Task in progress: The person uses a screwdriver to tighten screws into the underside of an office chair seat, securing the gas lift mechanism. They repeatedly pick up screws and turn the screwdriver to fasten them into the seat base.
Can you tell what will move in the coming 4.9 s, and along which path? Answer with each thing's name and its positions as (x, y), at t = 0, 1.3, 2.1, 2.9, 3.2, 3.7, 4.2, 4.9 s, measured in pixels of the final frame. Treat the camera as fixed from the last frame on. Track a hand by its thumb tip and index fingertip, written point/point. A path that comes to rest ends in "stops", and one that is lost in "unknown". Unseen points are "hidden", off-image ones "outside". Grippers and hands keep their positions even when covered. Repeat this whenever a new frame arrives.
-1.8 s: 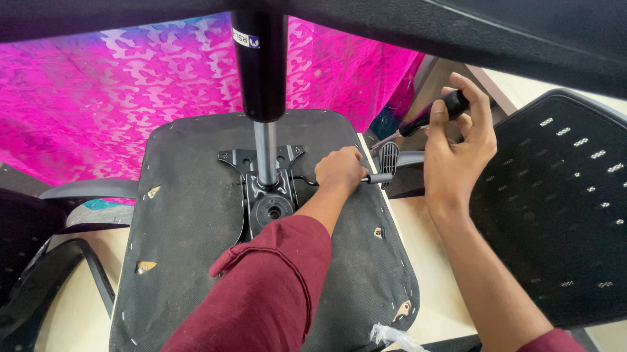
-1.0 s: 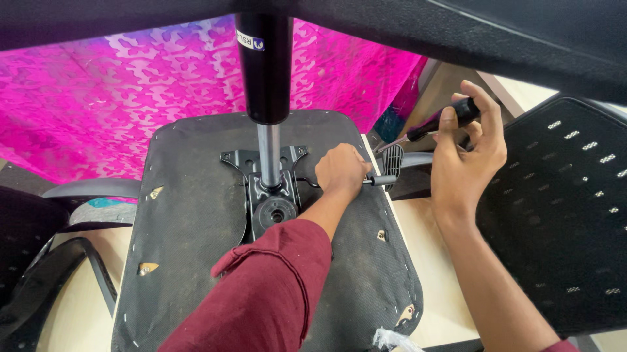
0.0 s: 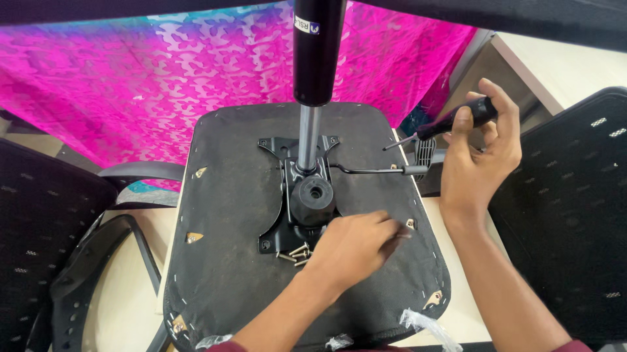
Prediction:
black-handled screwdriver: (441, 126) (272, 179) (147, 281) (118, 312) (112, 312) (94, 313) (85, 327) (91, 299)
silver screw: (403, 236) hidden (179, 318) (170, 327) hidden hidden hidden (155, 323)
left hand: (404, 240)/(394, 234) (220, 266)/(215, 257) (178, 328)/(169, 323) (177, 337)/(168, 330) (180, 329)/(163, 330) (181, 327)/(161, 319) (174, 327)/(159, 287) (159, 323)/(139, 295)
right hand: (461, 109)/(476, 88) (282, 159)/(297, 125) (131, 299)/(118, 258) (101, 341)/(85, 292) (97, 340)/(81, 297) (79, 341)/(66, 306) (65, 351)/(57, 313) (90, 318)/(51, 281)

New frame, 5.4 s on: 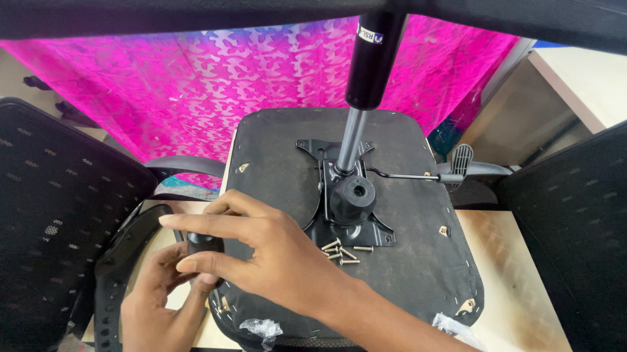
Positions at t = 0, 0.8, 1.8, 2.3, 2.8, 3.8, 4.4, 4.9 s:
black-handled screwdriver: (206, 248) (216, 237) (220, 231) (221, 236) (214, 239) (220, 232) (217, 238) (213, 235)
left hand: (211, 268)/(191, 243) (216, 258)/(205, 223) (235, 262)/(213, 221) (212, 258)/(206, 219) (212, 258)/(213, 229) (232, 257)/(207, 219) (205, 263)/(209, 228) (213, 261)/(209, 229)
right hand: (193, 266)/(170, 221) (204, 233)/(195, 187) (205, 240)/(200, 207) (206, 231)/(194, 182) (209, 234)/(196, 179) (211, 246)/(203, 199) (214, 233)/(199, 174) (204, 237)/(195, 184)

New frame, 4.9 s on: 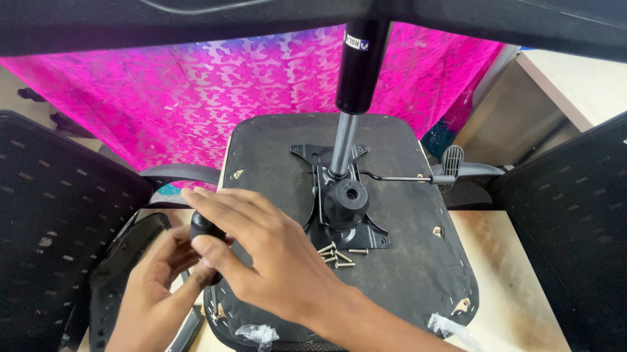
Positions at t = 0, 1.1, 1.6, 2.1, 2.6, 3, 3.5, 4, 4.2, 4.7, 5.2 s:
black-handled screwdriver: (208, 241) (205, 247) (198, 248) (190, 258) (188, 256) (187, 257) (193, 249) (195, 250) (194, 250) (196, 244) (204, 251)
left hand: (209, 267)/(205, 235) (219, 274)/(205, 231) (194, 268)/(199, 234) (189, 283)/(184, 241) (197, 284)/(186, 240) (202, 278)/(183, 226) (199, 278)/(197, 232) (196, 270)/(200, 235) (208, 264)/(188, 224) (210, 271)/(189, 224) (208, 270)/(205, 234)
right hand: (197, 242)/(187, 191) (190, 258)/(177, 216) (180, 259)/(165, 214) (171, 283)/(160, 227) (171, 275)/(161, 224) (166, 275)/(155, 230) (179, 253)/(158, 204) (192, 244)/(170, 193) (180, 264)/(169, 216) (179, 253)/(161, 206) (199, 246)/(181, 200)

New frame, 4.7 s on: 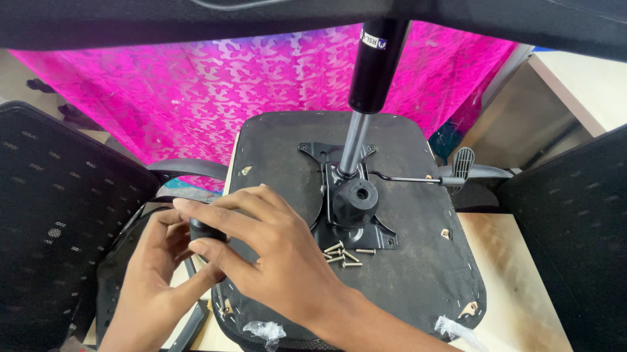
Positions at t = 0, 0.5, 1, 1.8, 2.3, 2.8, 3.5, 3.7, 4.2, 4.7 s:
black-handled screwdriver: (209, 239) (216, 246) (217, 242) (221, 241) (232, 242) (245, 240) (242, 231) (239, 239) (234, 244) (229, 240)
silver screw: (225, 307) (228, 315) (234, 313) (239, 313) (238, 314) (248, 315) (250, 312) (253, 312) (255, 312) (249, 311)
left hand: (220, 266)/(200, 218) (218, 264)/(215, 229) (223, 268)/(211, 234) (227, 267)/(208, 232) (246, 259)/(221, 223) (248, 264)/(233, 216) (248, 252)/(229, 214) (236, 256)/(227, 220) (229, 264)/(227, 223) (229, 267)/(217, 225)
right hand: (195, 247)/(178, 200) (215, 240)/(199, 194) (212, 239)/(197, 194) (221, 250)/(206, 203) (227, 250)/(218, 207) (240, 236)/(227, 190) (241, 244)/(235, 192) (247, 236)/(231, 190) (247, 238)/(233, 195) (228, 247)/(217, 198)

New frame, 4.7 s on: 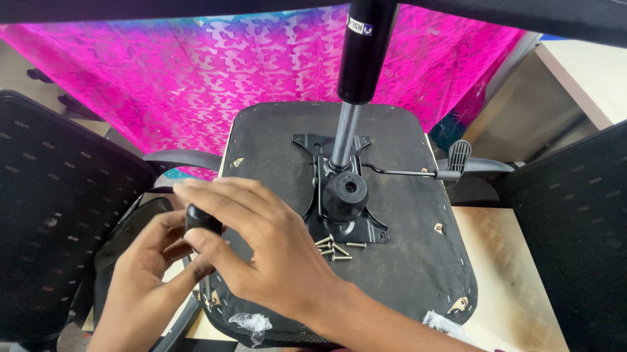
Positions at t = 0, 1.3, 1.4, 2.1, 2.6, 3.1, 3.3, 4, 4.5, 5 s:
black-handled screwdriver: (204, 231) (206, 237) (206, 235) (206, 236) (205, 237) (204, 235) (207, 234) (210, 227) (214, 228) (223, 225)
silver screw: (211, 300) (200, 310) (201, 310) (197, 311) (200, 308) (199, 310) (202, 309) (200, 309) (203, 311) (205, 307)
left hand: (208, 258)/(198, 217) (219, 251)/(213, 220) (227, 259)/(213, 219) (216, 267)/(231, 238) (208, 261)/(221, 239) (211, 265)/(221, 237) (228, 257)/(220, 217) (213, 250)/(224, 225) (214, 254)/(219, 221) (230, 239)/(225, 205)
right hand: (193, 236)/(181, 186) (193, 256)/(187, 197) (191, 245)/(182, 196) (204, 243)/(184, 185) (207, 245)/(185, 183) (201, 234)/(184, 179) (193, 245)/(179, 199) (199, 229)/(189, 172) (194, 235)/(191, 181) (216, 231)/(213, 183)

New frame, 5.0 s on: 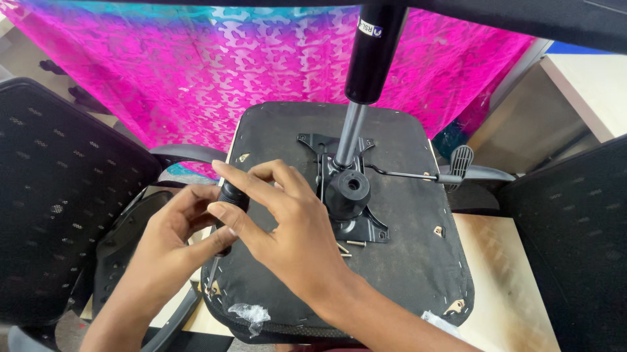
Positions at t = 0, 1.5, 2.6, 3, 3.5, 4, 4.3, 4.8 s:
black-handled screwdriver: (229, 213) (237, 216) (234, 219) (244, 208) (251, 204) (256, 205) stops
left hand: (235, 227)/(231, 195) (229, 231)/(238, 205) (225, 308)/(222, 287) (214, 299)/(211, 294) (226, 283)/(198, 295) (216, 282)/(200, 313) (218, 290)/(199, 301) (226, 283)/(184, 318)
right hand: (224, 217)/(222, 170) (238, 209)/(231, 159) (222, 214)/(223, 167) (231, 203)/(231, 162) (239, 199)/(235, 159) (242, 201)/(241, 161) stops

